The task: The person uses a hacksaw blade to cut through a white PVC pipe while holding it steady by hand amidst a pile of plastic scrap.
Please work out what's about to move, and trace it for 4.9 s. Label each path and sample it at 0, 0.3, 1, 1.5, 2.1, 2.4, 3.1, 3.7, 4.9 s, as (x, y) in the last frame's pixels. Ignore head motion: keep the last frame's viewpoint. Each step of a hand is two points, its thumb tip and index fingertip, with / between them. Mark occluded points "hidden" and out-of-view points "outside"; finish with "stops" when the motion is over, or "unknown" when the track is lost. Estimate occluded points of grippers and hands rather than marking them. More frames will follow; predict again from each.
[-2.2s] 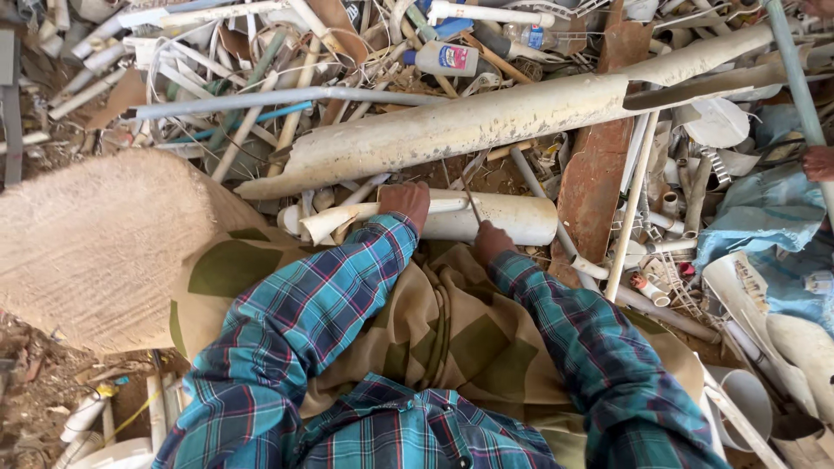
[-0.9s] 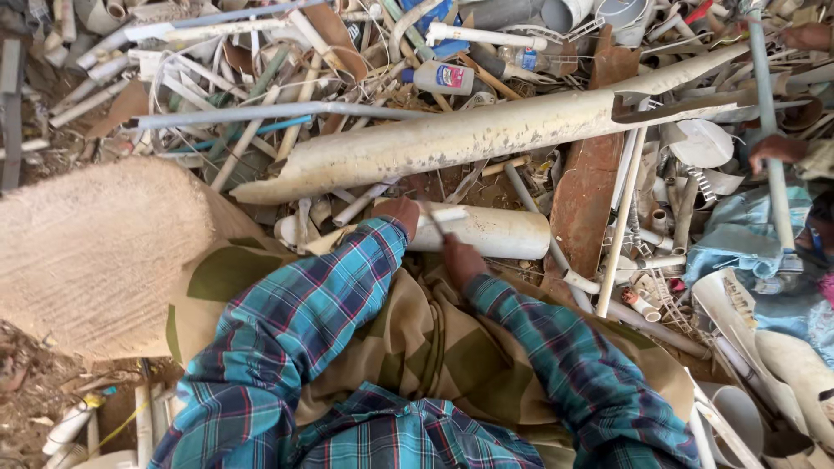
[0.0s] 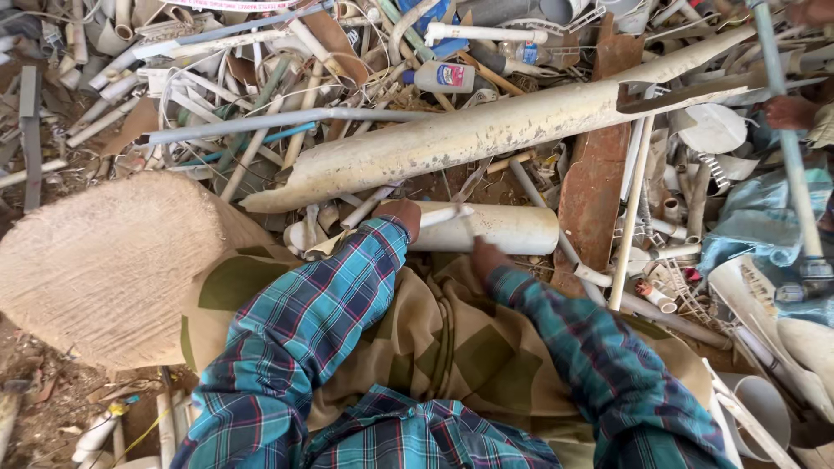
thin white PVC pipe with broken end: (390, 228) (388, 228) (385, 217) stops
hacksaw blade: (465, 219) (467, 212) (470, 217) (445, 222) (472, 213) (453, 214) (430, 201) (461, 221) (435, 215)
left hand: (407, 226)/(404, 224) (406, 229)/(403, 226) (414, 214)/(412, 206) (416, 209)/(414, 202) (412, 213)/(412, 202) (412, 216)/(412, 203) (410, 213)/(411, 209) (409, 222)/(409, 218) (412, 216)/(410, 217)
right hand: (471, 249)/(474, 244) (472, 247)/(474, 244) (470, 252)/(479, 245) (456, 254)/(459, 249) (470, 253)/(480, 245) (460, 251)/(467, 245) (455, 246)/(459, 246) (462, 250)/(470, 245) (454, 255)/(458, 247)

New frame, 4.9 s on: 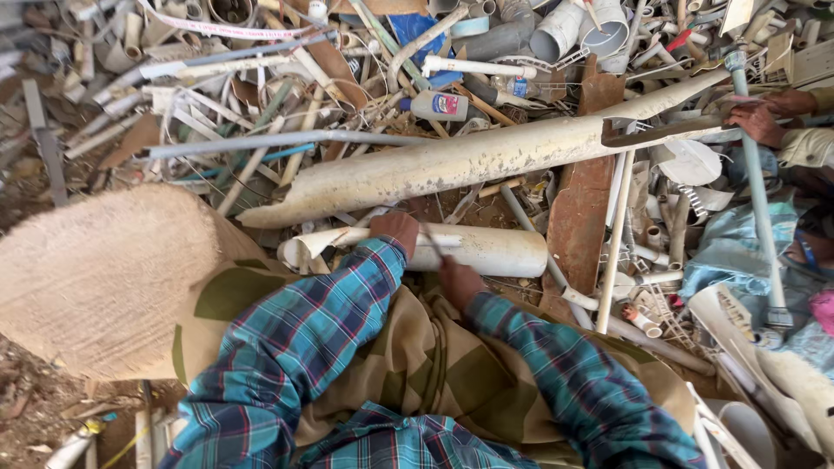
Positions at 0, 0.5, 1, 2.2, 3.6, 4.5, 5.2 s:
hacksaw blade: (427, 234) (439, 241) (462, 239) (444, 242) (463, 239) (419, 226) (438, 246)
right hand: (446, 274)/(450, 266) (452, 268)/(456, 262) (468, 268)/(472, 265) (451, 271)/(456, 265) (463, 265)/(467, 263) (440, 271)/(442, 266) (447, 275)/(452, 269)

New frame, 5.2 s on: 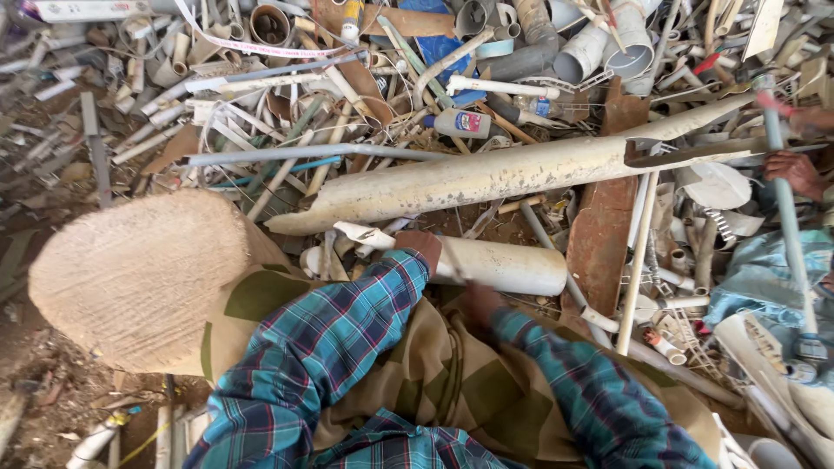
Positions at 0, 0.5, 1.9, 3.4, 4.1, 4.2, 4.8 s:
hacksaw blade: (452, 259) (431, 232) (440, 246) (429, 243) (438, 252) (438, 254) (448, 244)
right hand: (460, 288)/(465, 282) (455, 279)/(457, 275) (451, 288)/(460, 278) (449, 292)/(450, 289) (447, 282)/(451, 272) (450, 287)/(457, 273) (454, 282)/(459, 274)

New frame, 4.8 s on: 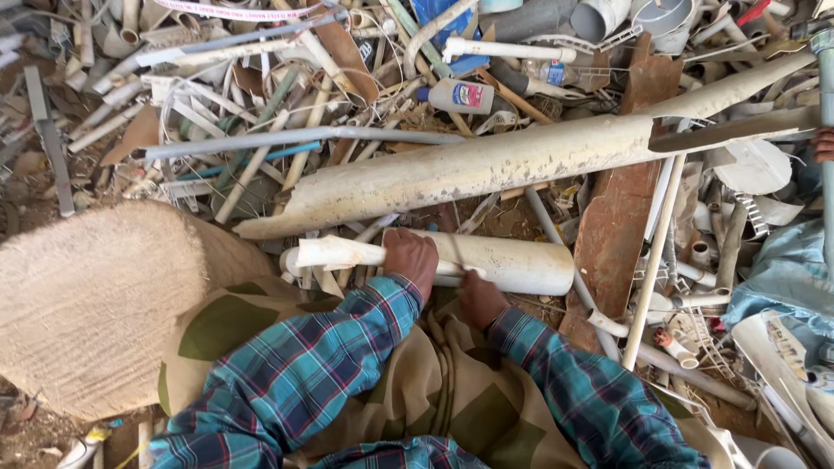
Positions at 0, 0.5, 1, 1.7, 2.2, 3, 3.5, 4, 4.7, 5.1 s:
hacksaw blade: (455, 245) (448, 251) (473, 233) (480, 242) (460, 252) (439, 241) (459, 247) (475, 250) (476, 244) (467, 252)
left hand: (415, 264)/(414, 258) (414, 249)/(413, 237) (416, 256)/(416, 250) (421, 251)/(419, 248) (420, 257)/(419, 252) (421, 255)/(419, 252) (424, 253)/(422, 252) (425, 253)/(424, 249) stops
right hand: (462, 286)/(467, 278) (457, 290)/(461, 286) (470, 274)/(476, 273) (476, 276)/(485, 271) (464, 288)/(470, 283) (458, 291)/(462, 282) (464, 282)/(470, 274) (471, 284)/(480, 274) (478, 285)/(484, 277) (466, 281)/(470, 273)

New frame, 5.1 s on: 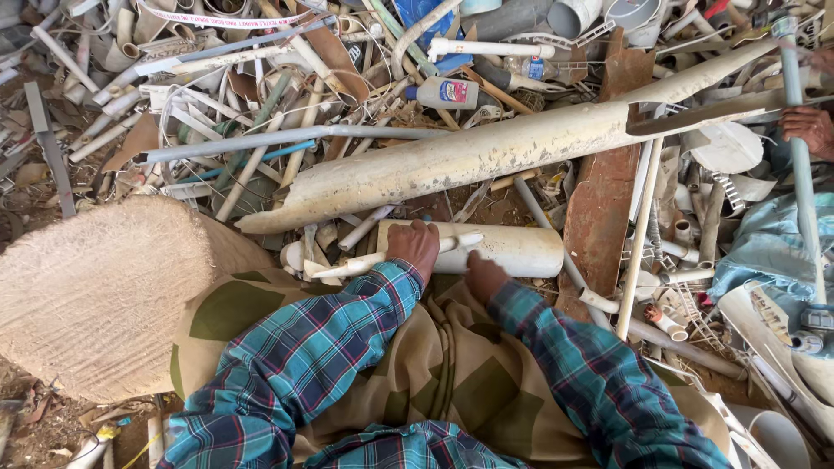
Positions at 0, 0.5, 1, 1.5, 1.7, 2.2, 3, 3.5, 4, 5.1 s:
hacksaw blade: (460, 242) (426, 223) (471, 235) (456, 242) (452, 239) (471, 239) (451, 242) (457, 241) (473, 241) (471, 238)
left hand: (418, 254)/(422, 237) (423, 255)/(421, 249) (421, 257)/(420, 254) (420, 250)/(419, 252) (417, 252)/(417, 251) (415, 255)/(414, 255) (416, 252)/(418, 254) (416, 250)/(417, 239) (418, 242)/(417, 239) (414, 242)/(414, 245)
right hand: (461, 271)/(464, 263) (456, 277)/(460, 265) (471, 270)/(482, 261) (461, 276)/(467, 264) (460, 266)/(466, 256) (473, 267)/(478, 263) (462, 275)/(469, 266) (461, 270)/(466, 264) (472, 275)/(479, 266) (480, 280)/(483, 272)

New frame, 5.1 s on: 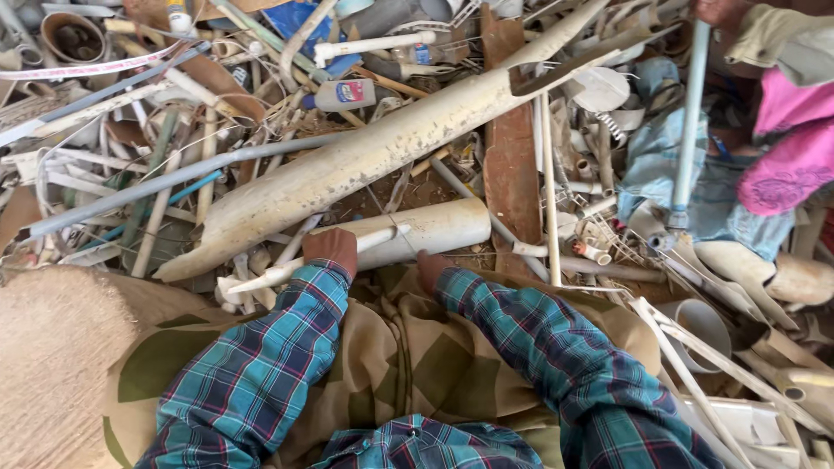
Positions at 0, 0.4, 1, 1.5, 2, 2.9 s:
hacksaw blade: (401, 234) (403, 238) (382, 246) (408, 238) (372, 252) (410, 240)
left hand: (343, 252)/(344, 255) (342, 251)/(342, 251) (338, 254)/(337, 255) (342, 250)/(342, 251) (344, 246)/(345, 249) (341, 244)/(339, 232)
right hand: (420, 273)/(421, 264) (417, 272)/(419, 260) (403, 285)/(404, 273) (423, 270)/(427, 265) (403, 286)/(404, 267) (420, 284)/(422, 267)

